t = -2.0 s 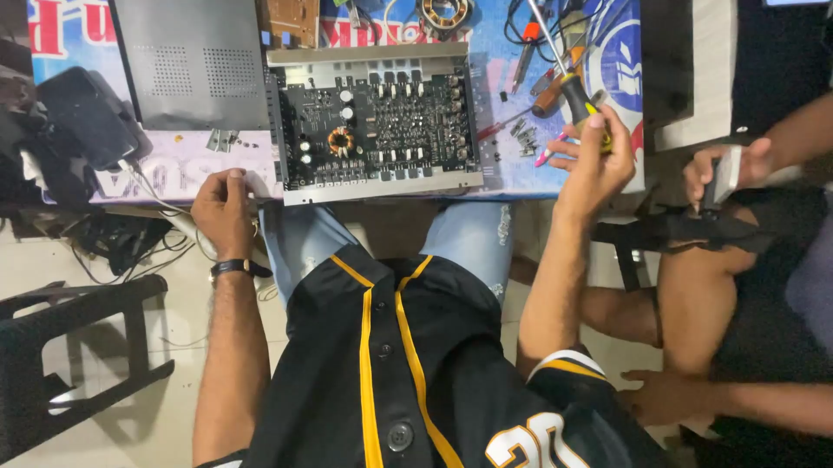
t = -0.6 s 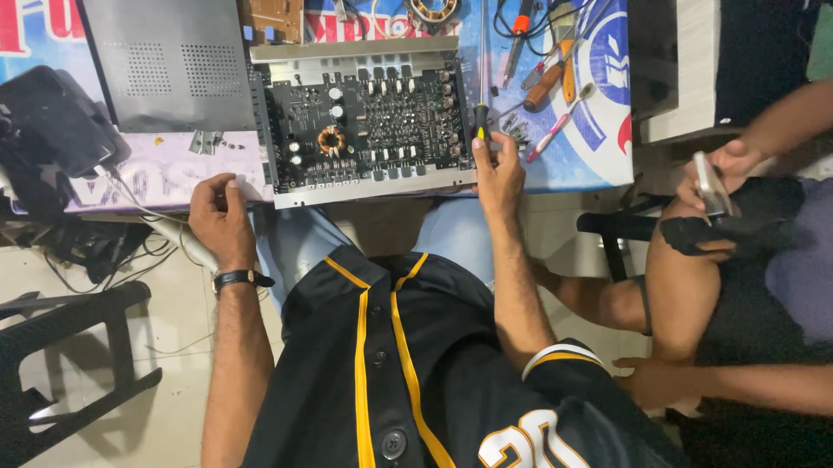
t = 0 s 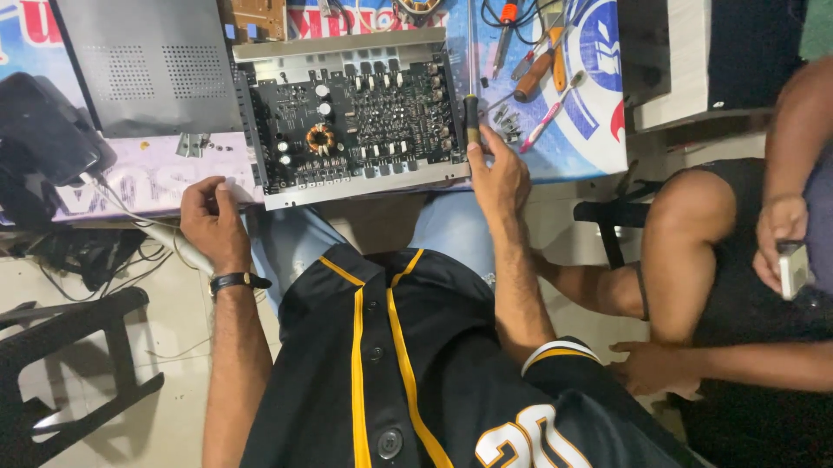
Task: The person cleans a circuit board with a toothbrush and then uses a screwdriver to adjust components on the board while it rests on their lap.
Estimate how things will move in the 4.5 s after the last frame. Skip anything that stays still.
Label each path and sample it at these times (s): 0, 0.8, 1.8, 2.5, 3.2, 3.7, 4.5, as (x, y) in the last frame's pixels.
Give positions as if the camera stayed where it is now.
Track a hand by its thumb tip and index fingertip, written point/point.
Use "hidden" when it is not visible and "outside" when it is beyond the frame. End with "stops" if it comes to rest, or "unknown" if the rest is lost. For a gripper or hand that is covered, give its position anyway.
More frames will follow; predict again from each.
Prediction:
pink and white toothbrush: (551, 113) (555, 112) (388, 146) (389, 160) (355, 190) (356, 184) (372, 183)
left hand: (217, 186)/(221, 182) (218, 185)/(219, 177) (327, 162)/(316, 138) stops
right hand: (472, 145)/(480, 129) (548, 124)/(550, 126) (405, 165)/(393, 142) (412, 175)/(398, 154) (383, 194)/(367, 178) (383, 189)/(368, 178) (394, 183)/(386, 179)

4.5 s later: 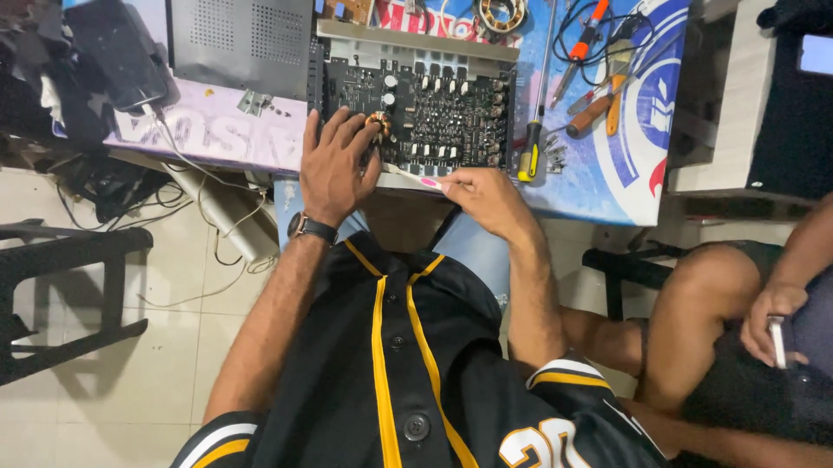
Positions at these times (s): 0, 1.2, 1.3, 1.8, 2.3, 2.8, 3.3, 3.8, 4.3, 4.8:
pink and white toothbrush: (428, 182) (401, 166) (401, 162) (440, 167) (437, 167) (404, 156) (401, 157) (419, 161) (425, 158) (436, 164)
left hand: (376, 153)/(375, 128) (326, 142)/(338, 103) (323, 147)/(334, 100) (319, 152)/(346, 119) (325, 150)/(353, 134) stops
right hand: (441, 187)/(432, 181) (424, 177)/(410, 169) (423, 174)/(408, 166) (462, 171)/(450, 164) (456, 175)/(454, 169) (424, 164)/(421, 163) (418, 163)/(415, 163) (437, 166)/(436, 164) (446, 165)/(447, 171) (456, 174)/(456, 177)

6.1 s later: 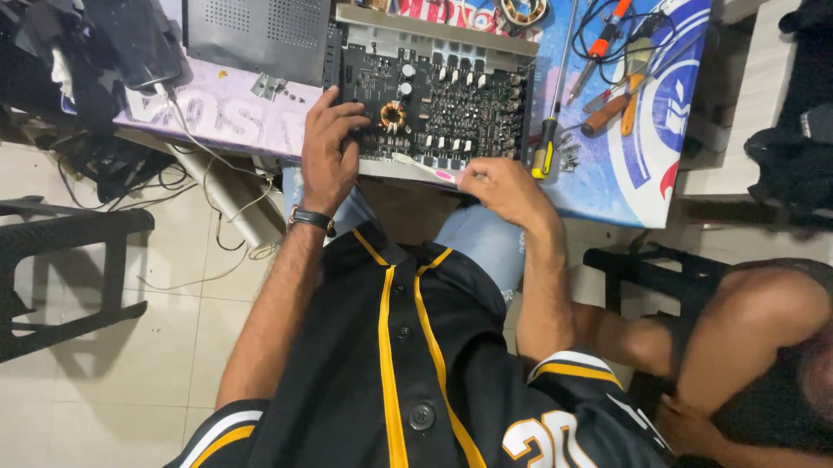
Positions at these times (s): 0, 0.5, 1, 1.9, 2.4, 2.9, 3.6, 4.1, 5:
pink and white toothbrush: (441, 174) (446, 156) (482, 135) (450, 155) (453, 166) (495, 161) (513, 167) (469, 165) (505, 164)
right hand: (460, 179)/(458, 188) (467, 170)/(465, 175) (510, 159)/(511, 127) (464, 166)/(454, 161) (472, 170)/(460, 172) (525, 164)/(520, 158) (542, 171)/(538, 170) (499, 165)/(493, 158) (537, 167)/(530, 162)

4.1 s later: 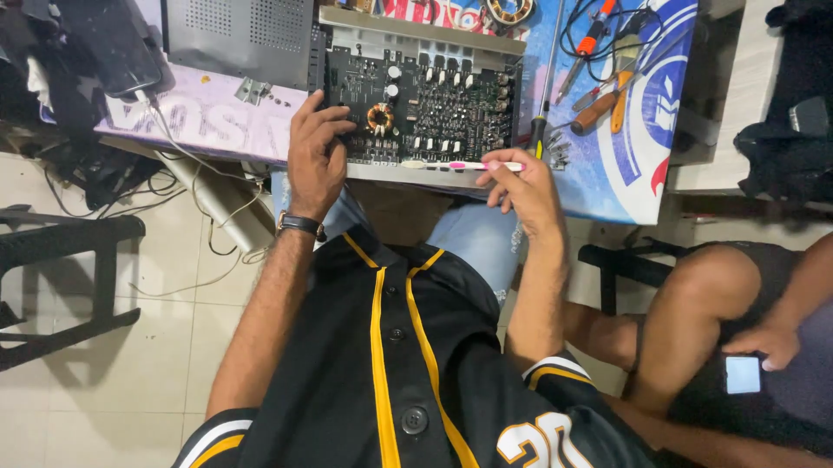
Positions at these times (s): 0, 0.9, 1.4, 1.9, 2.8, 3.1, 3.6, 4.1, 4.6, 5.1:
pink and white toothbrush: (461, 165) (498, 163) (476, 159) (487, 160) (482, 160) (522, 173) (500, 326) (512, 462) (521, 258) (490, 265)
right hand: (492, 165)/(485, 158) (529, 166)/(522, 161) (503, 163)/(500, 158) (516, 164)/(513, 160) (509, 164)/(508, 163) (551, 176)/(549, 177) (542, 342)/(522, 327) outside/(782, 331) (507, 216)/(491, 209) (476, 226)/(468, 225)

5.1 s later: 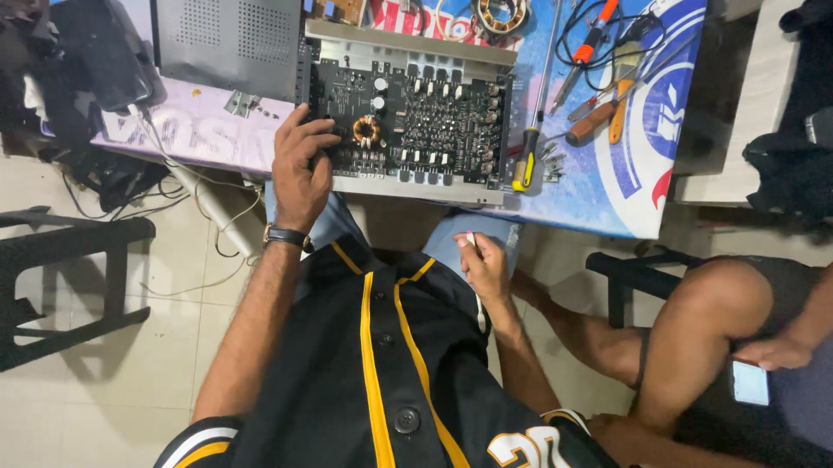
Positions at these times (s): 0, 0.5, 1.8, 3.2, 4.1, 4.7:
pink and white toothbrush: (476, 279) (477, 278) (475, 277) (499, 265) (611, 200) (599, 184)
right hand: (463, 240)/(456, 238) (471, 237)/(461, 236) (470, 234)/(463, 233) (534, 231)/(504, 227) (619, 231)/(621, 230) (583, 206)/(590, 191)

